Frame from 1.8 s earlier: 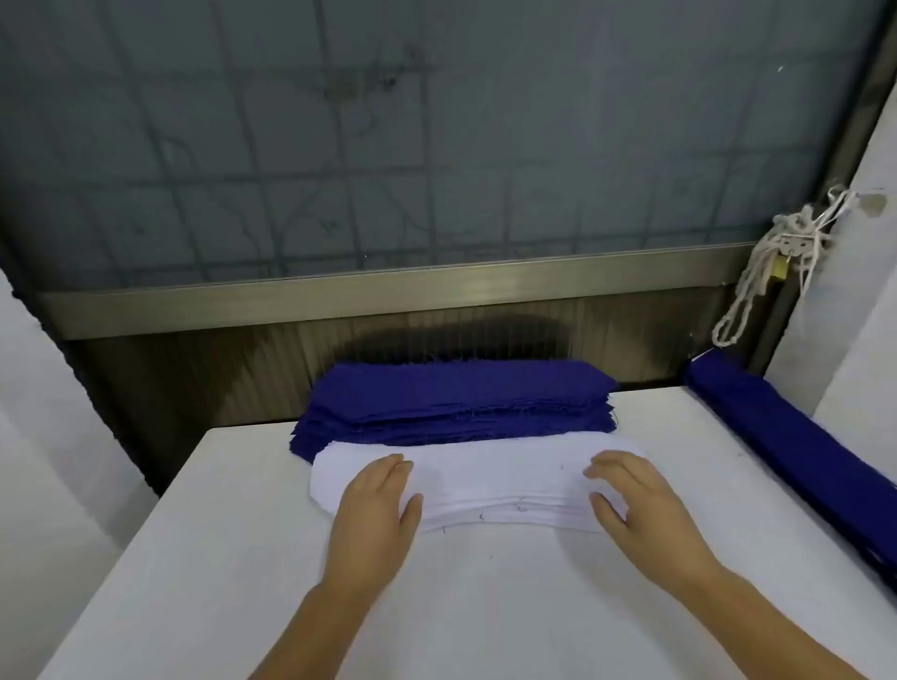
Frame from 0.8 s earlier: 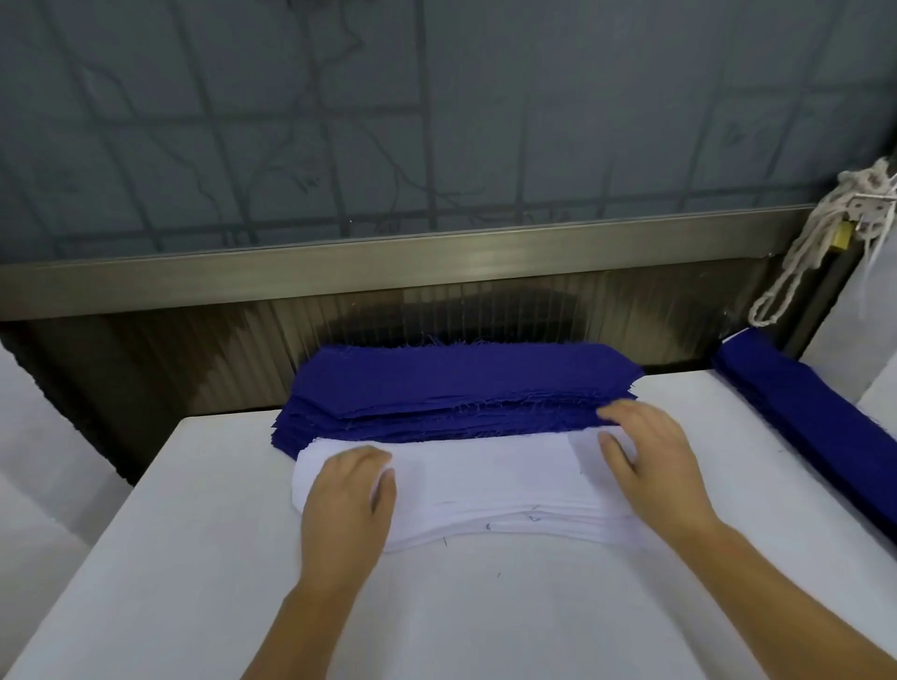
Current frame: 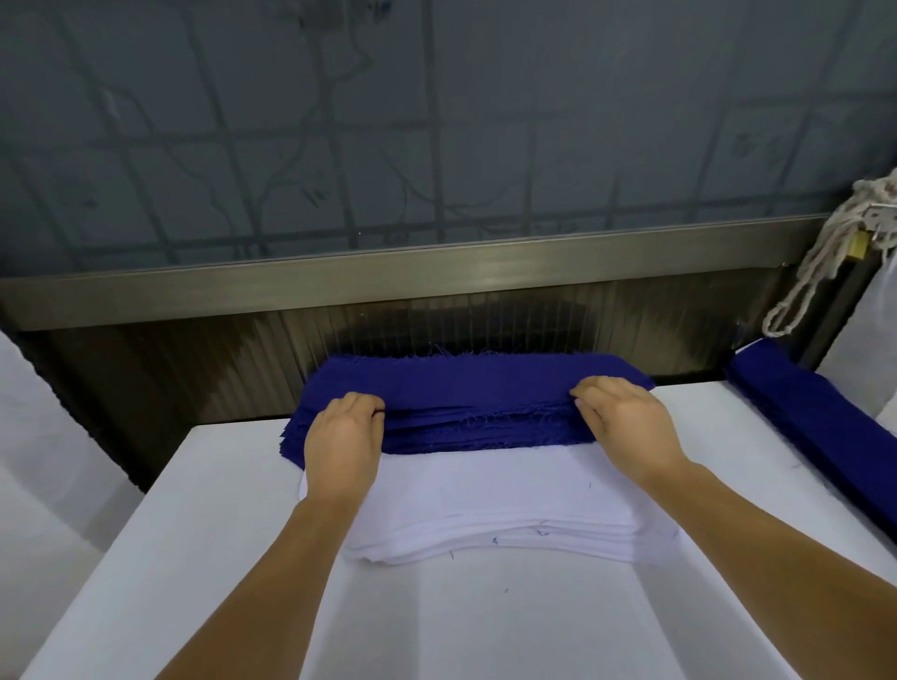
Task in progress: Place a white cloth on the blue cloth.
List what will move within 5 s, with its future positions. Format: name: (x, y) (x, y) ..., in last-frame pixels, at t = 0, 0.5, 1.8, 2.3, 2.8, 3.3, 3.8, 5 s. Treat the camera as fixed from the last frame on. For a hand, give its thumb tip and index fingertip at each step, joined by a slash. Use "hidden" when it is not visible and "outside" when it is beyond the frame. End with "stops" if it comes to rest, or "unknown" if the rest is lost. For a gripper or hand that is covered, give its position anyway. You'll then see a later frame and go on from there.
blue cloth piece: (476, 381) (473, 380) outside outside stops
left hand: (373, 415)/(378, 411) (369, 414)/(375, 405) outside outside (410, 582)/(416, 548) (418, 532)/(422, 506) (415, 521)/(420, 522) (422, 488)/(418, 493)
right hand: (587, 409)/(578, 396) (584, 397)/(573, 395) outside outside (627, 547)/(615, 516) (607, 512)/(599, 498) (605, 496)/(601, 496) (516, 510)/(524, 472)

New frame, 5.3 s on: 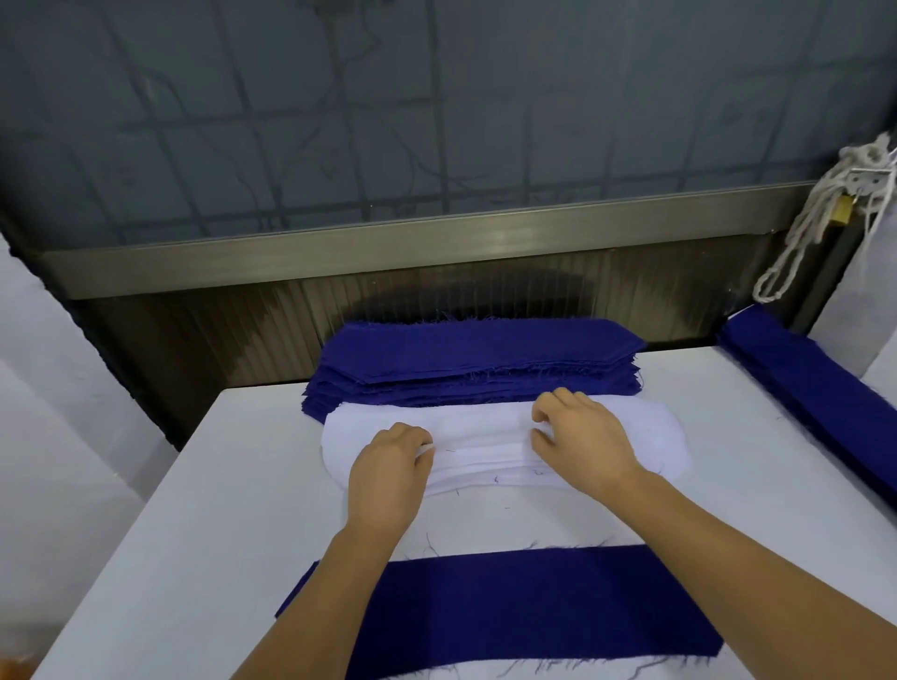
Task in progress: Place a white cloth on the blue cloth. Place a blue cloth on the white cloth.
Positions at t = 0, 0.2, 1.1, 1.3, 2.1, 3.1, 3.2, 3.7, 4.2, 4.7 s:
white cloth piece: (502, 423) (502, 426) (519, 570) (515, 549) (516, 602) (508, 605) (506, 605) (511, 604) (523, 603) (523, 603)
left hand: (425, 442)/(428, 433) (414, 445)/(424, 428) (371, 536)/(392, 536) (359, 517)/(374, 524) (335, 655)/(363, 638) (337, 629)/(357, 627) (351, 634)/(360, 630) (399, 637)/(386, 595) (423, 608)/(414, 557) (436, 619)/(428, 578)
right hand: (535, 424)/(537, 414) (574, 436)/(570, 428) (647, 513)/(653, 536) (649, 498)/(653, 519) (693, 630)/(663, 611) (691, 624)/(637, 612) (686, 610)/(636, 610) (711, 630)/(676, 627) (662, 595)/(646, 598) (673, 605)/(649, 581)

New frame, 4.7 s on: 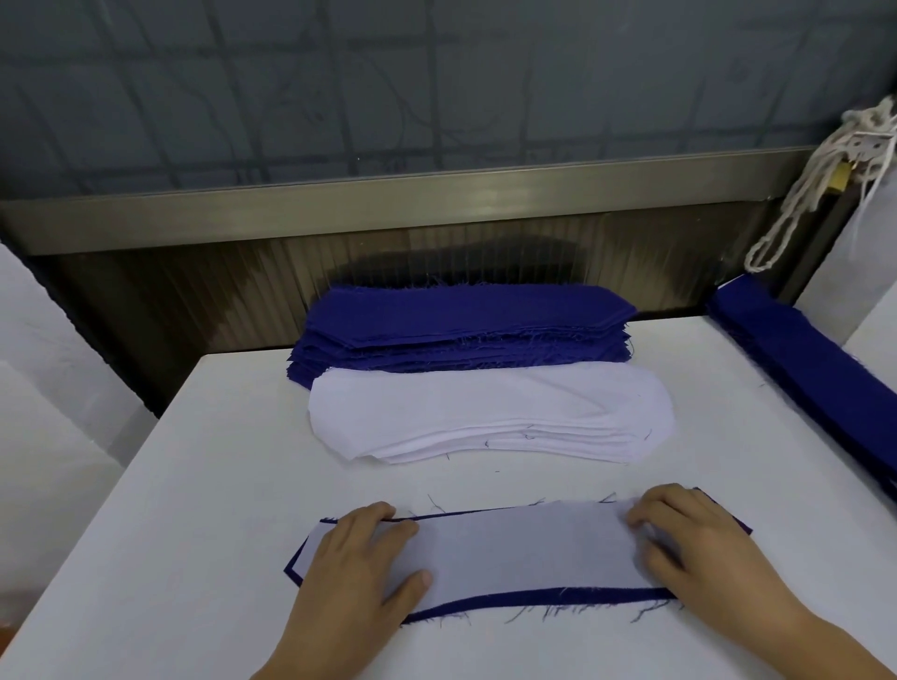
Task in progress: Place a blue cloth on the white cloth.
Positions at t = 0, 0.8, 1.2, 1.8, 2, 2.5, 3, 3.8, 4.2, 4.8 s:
white cloth piece: (491, 395) (494, 393) (494, 395) (504, 421) (521, 489) (508, 470) (509, 539) (509, 551) (505, 551) (511, 547)
left hand: (426, 578)/(418, 539) (404, 438)/(416, 425) (418, 424)/(417, 407) (367, 411)/(398, 407) (372, 474)/(398, 483) (355, 446)/(365, 446) (355, 609)/(379, 577) (343, 610)/(373, 583) (332, 589)/(356, 580) (358, 580)/(365, 568)
right hand: (657, 561)/(634, 539) (589, 404)/(578, 401) (586, 401)/(577, 408) (616, 382)/(612, 390) (632, 429)/(632, 441) (648, 428)/(642, 438) (666, 571)/(648, 556) (668, 576)/(650, 578) (642, 558)/(654, 575) (654, 570)/(652, 560)

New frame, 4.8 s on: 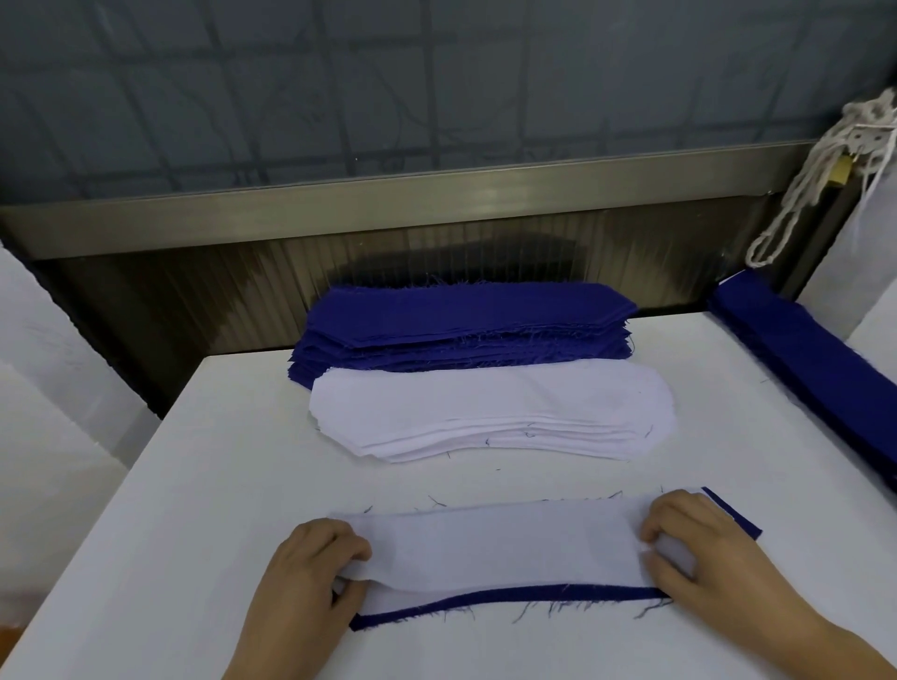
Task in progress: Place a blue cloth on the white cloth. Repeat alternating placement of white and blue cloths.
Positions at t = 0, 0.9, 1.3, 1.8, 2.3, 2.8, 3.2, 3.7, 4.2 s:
blue cloth piece: (468, 310) (468, 310) (468, 310) (468, 310) (468, 310) (471, 303) (471, 301) (485, 386) (508, 510)
left hand: (360, 579)/(367, 567) (376, 565)/(363, 571) (382, 563)/(374, 563) (446, 511)/(443, 507) (420, 328)/(416, 297) (414, 325)/(420, 330) (409, 332)/(418, 328) (384, 372)/(403, 358) (387, 490)/(385, 496)
right hand: (656, 567)/(653, 557) (619, 559)/(612, 543) (659, 556)/(645, 537) (612, 490)/(607, 487) (564, 312)/(555, 293) (561, 310)/(557, 309) (566, 311)/(560, 307) (613, 361)/(593, 359) (626, 465)/(621, 478)

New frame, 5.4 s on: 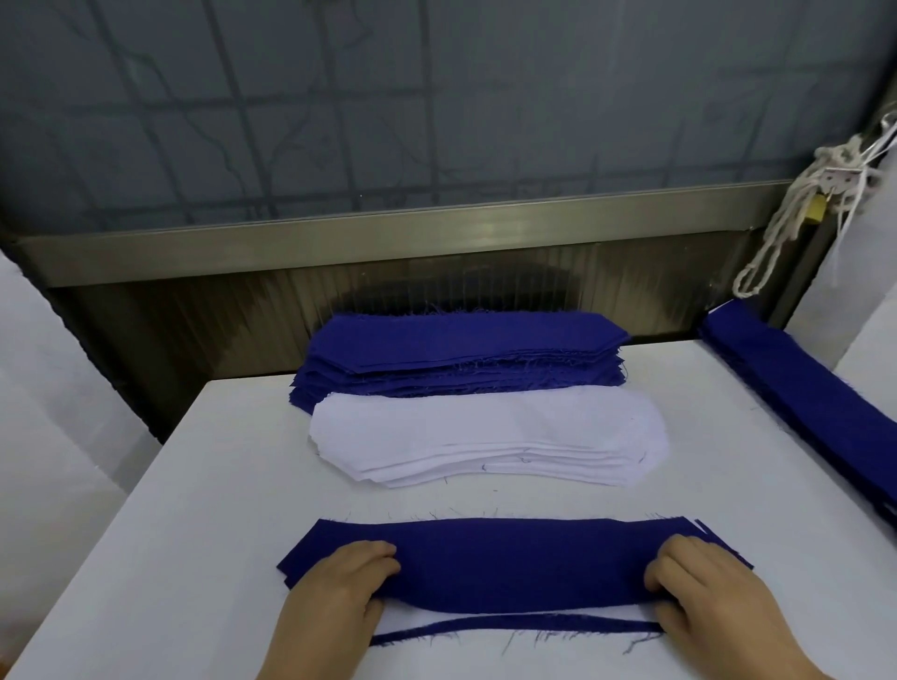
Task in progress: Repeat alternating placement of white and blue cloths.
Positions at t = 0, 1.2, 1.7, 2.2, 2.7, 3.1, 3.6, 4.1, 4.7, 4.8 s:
left hand: (371, 651)/(401, 596) (384, 592)/(407, 592) (384, 655)/(408, 606) (383, 619)/(395, 593) (389, 595)/(385, 580) (410, 480)/(421, 456) (440, 440)/(445, 429) (432, 433)/(440, 433) (399, 435)/(419, 432) (406, 430)/(417, 424)
right hand: (684, 603)/(664, 593) (683, 588)/(670, 598) (661, 602)/(675, 614) (667, 592)/(660, 573) (637, 582)/(636, 565) (601, 461)/(591, 434) (592, 434)/(578, 429) (587, 423)/(587, 433) stops

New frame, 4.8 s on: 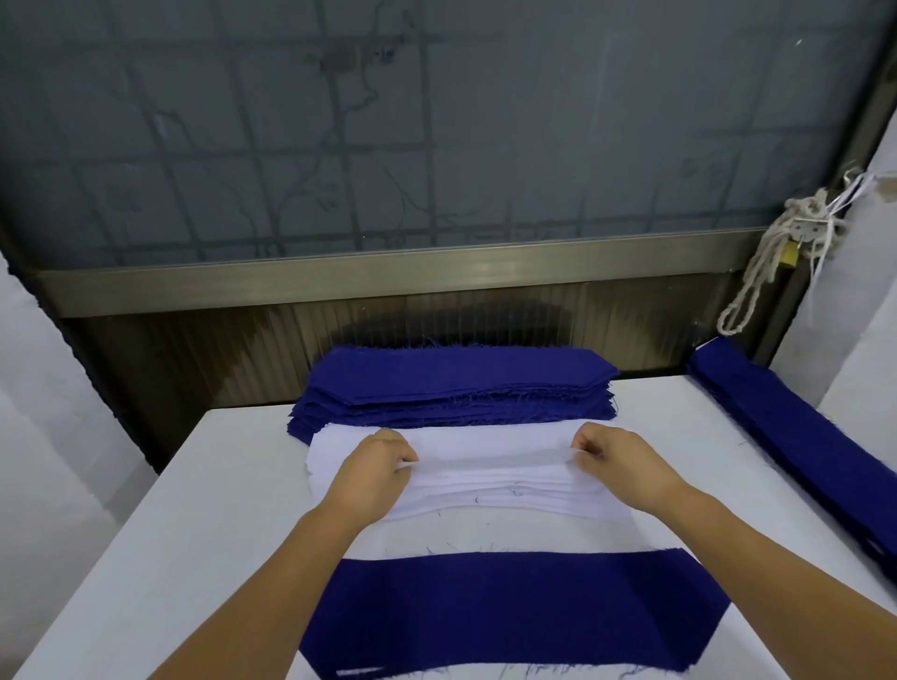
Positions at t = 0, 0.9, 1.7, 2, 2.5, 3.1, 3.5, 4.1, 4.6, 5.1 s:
white cloth piece: (485, 446) (492, 570) (499, 596) (501, 595) (493, 595) stops
white cloth piece: hidden (481, 451) (481, 451) (481, 451) (481, 451) (481, 451) (485, 454) (505, 560) (500, 536) (498, 589)
left hand: (401, 462)/(412, 456) (366, 549)/(369, 542) (338, 653)/(360, 634) (332, 646)/(365, 640) (354, 623)/(346, 632) (421, 485)/(426, 462) (412, 502)/(427, 488) (365, 535)/(394, 529) (353, 514)/(366, 520) (334, 636)/(351, 624)
right hand: (579, 455)/(581, 461) (628, 546)/(618, 549) (669, 629)/(653, 621) (653, 626)/(657, 630) (662, 619)/(655, 608) (583, 490)/(572, 474) (574, 476)/(576, 477) (618, 534)/(616, 540) (635, 505)/(629, 511) (647, 590)/(633, 603)

